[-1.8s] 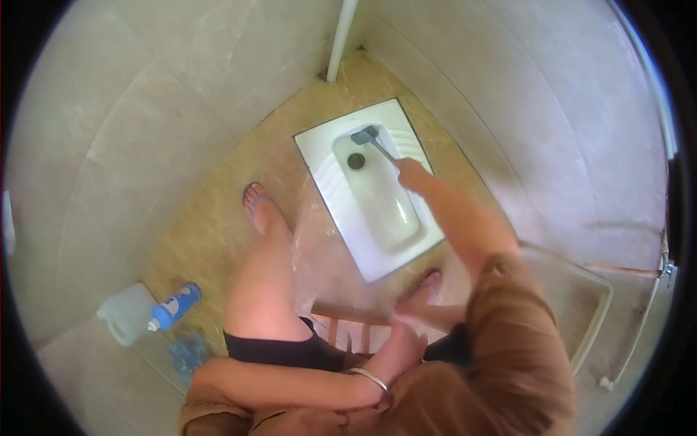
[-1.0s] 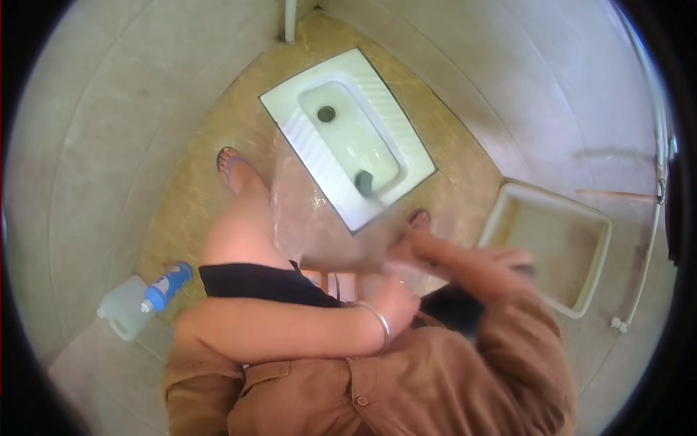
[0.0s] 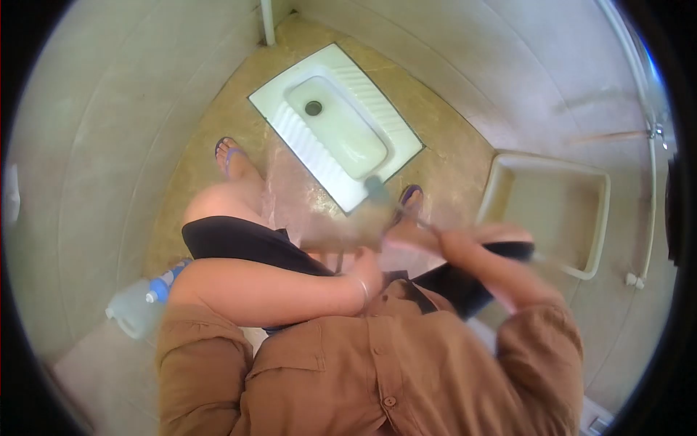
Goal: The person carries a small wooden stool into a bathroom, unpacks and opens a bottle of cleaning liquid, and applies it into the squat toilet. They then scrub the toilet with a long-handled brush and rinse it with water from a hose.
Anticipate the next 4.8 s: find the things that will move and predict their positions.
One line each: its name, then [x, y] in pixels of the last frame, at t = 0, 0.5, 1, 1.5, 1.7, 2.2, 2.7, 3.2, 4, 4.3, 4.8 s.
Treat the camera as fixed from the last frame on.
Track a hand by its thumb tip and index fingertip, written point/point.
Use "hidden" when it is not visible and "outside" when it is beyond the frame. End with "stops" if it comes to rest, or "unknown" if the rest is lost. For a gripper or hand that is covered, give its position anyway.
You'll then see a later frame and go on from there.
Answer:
long-handled grey-green toilet brush: [405, 211] [370, 213] [357, 197] [318, 156] [321, 163] [281, 125] [326, 116] [321, 72] [330, 129] [387, 178] [328, 123]
left hand: [358, 296]/[368, 277] [359, 287]/[360, 274] [358, 287]/[360, 276] [357, 282]/[356, 267] [363, 281]/[360, 266] [355, 267]/[356, 256] [344, 267]/[362, 251] [345, 255]/[354, 245] [374, 266]/[368, 255] [380, 282]/[378, 270] [376, 260]/[372, 247]
right hand: [443, 244]/[436, 230] [414, 236]/[405, 221] [401, 226]/[399, 205] [359, 184]/[350, 165] [369, 190]/[357, 171] [319, 149]/[309, 133] [356, 131]/[350, 118] [345, 93]/[342, 82] [369, 154]/[359, 142] [420, 203]/[412, 194] [354, 144]/[349, 132]

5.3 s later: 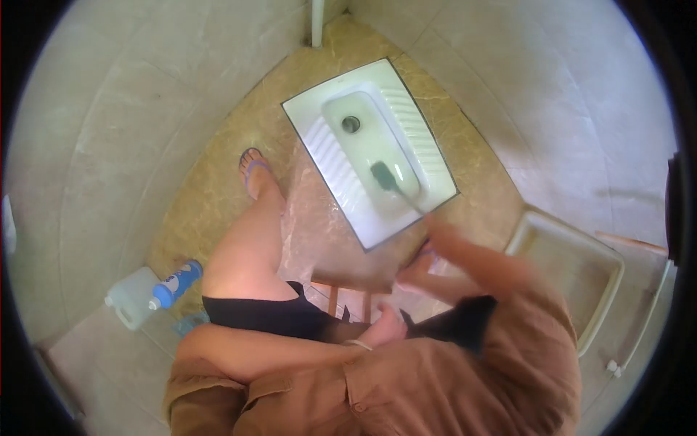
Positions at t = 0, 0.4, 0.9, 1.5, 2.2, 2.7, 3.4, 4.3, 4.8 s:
long-handled grey-green toilet brush: [407, 201] [410, 236] [400, 260] [376, 293] [374, 278] [389, 281] [392, 288] [386, 286] [380, 287]
short translucent orange water hose: [633, 241] [633, 241] [633, 241] [633, 241] [637, 230] [642, 250] [647, 263] [644, 269] [641, 267]
left hand: [395, 335]/[393, 321] [414, 300]/[420, 288] [410, 283]/[410, 280] [382, 309]/[378, 313] [381, 292]/[377, 297] [388, 298]/[389, 301] [392, 301]/[396, 301] [389, 300]/[390, 300] [385, 299]/[385, 299]
right hand: [429, 243]/[429, 214] [416, 248]/[414, 248] [419, 326]/[410, 308] unknown

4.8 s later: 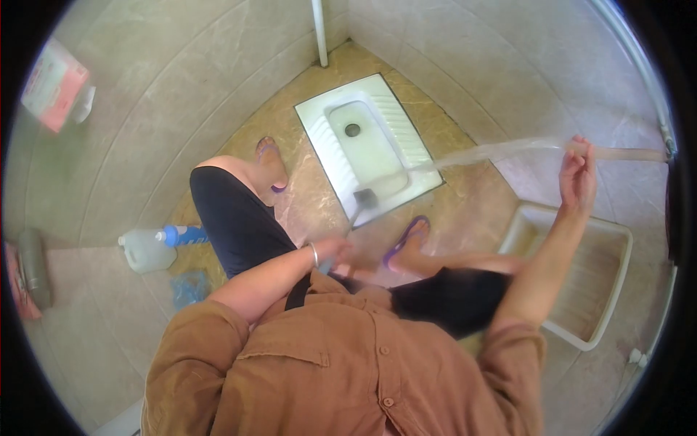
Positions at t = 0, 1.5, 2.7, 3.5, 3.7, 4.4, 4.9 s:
long-handled grey-green toilet brush: [346, 232] [343, 214] [358, 222] [361, 212] [357, 204] [388, 208] [364, 160]
short translucent orange water hose: [615, 154] [596, 137] [610, 156] stops
left hand: [350, 243]/[352, 247] [347, 232]/[349, 234] [363, 235]/[363, 236] [367, 223]/[367, 228] [367, 223]/[364, 225] [308, 240]/[323, 220] [278, 223]/[294, 211]
right hand: [591, 150]/[580, 139] [583, 137]/[577, 124] [579, 153]/[574, 153] [434, 210]/[440, 202] [352, 232]/[352, 227] [396, 226]/[398, 220] [381, 182]/[381, 178]

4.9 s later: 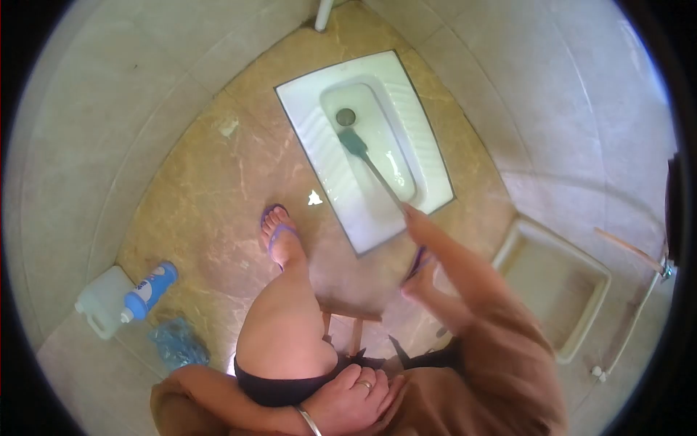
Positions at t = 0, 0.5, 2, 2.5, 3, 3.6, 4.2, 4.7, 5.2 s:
long-handled grey-green toilet brush: [382, 181] [456, 215] [421, 121] [358, 126] [379, 102] [411, 236] [428, 249] [368, 149] [414, 211]
left hand: [382, 398]/[396, 377] [397, 404]/[421, 386] [393, 390]/[408, 370] [370, 379]/[387, 364] [388, 388]/[396, 367] [386, 402]/[395, 383] [387, 396]/[398, 375] [394, 388]/[400, 370] [380, 399]/[390, 380]
right hand: [407, 217]/[403, 207] [462, 251]/[461, 248] [433, 160]/[435, 164] [389, 155]/[390, 157] [408, 128]/[414, 133] [460, 250]/[464, 245] [472, 268]/[474, 265] [389, 179]/[392, 182] [448, 248]/[450, 247]

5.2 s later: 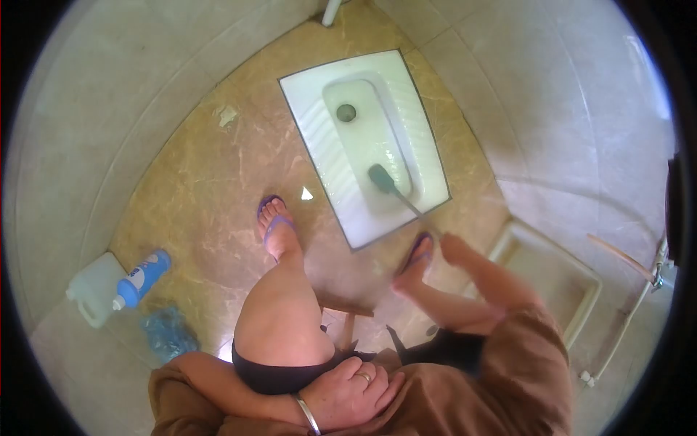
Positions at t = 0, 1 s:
long-handled grey-green toilet brush: [412, 208] [387, 223]
right hand: [444, 247]/[446, 246] [362, 248]/[366, 250]

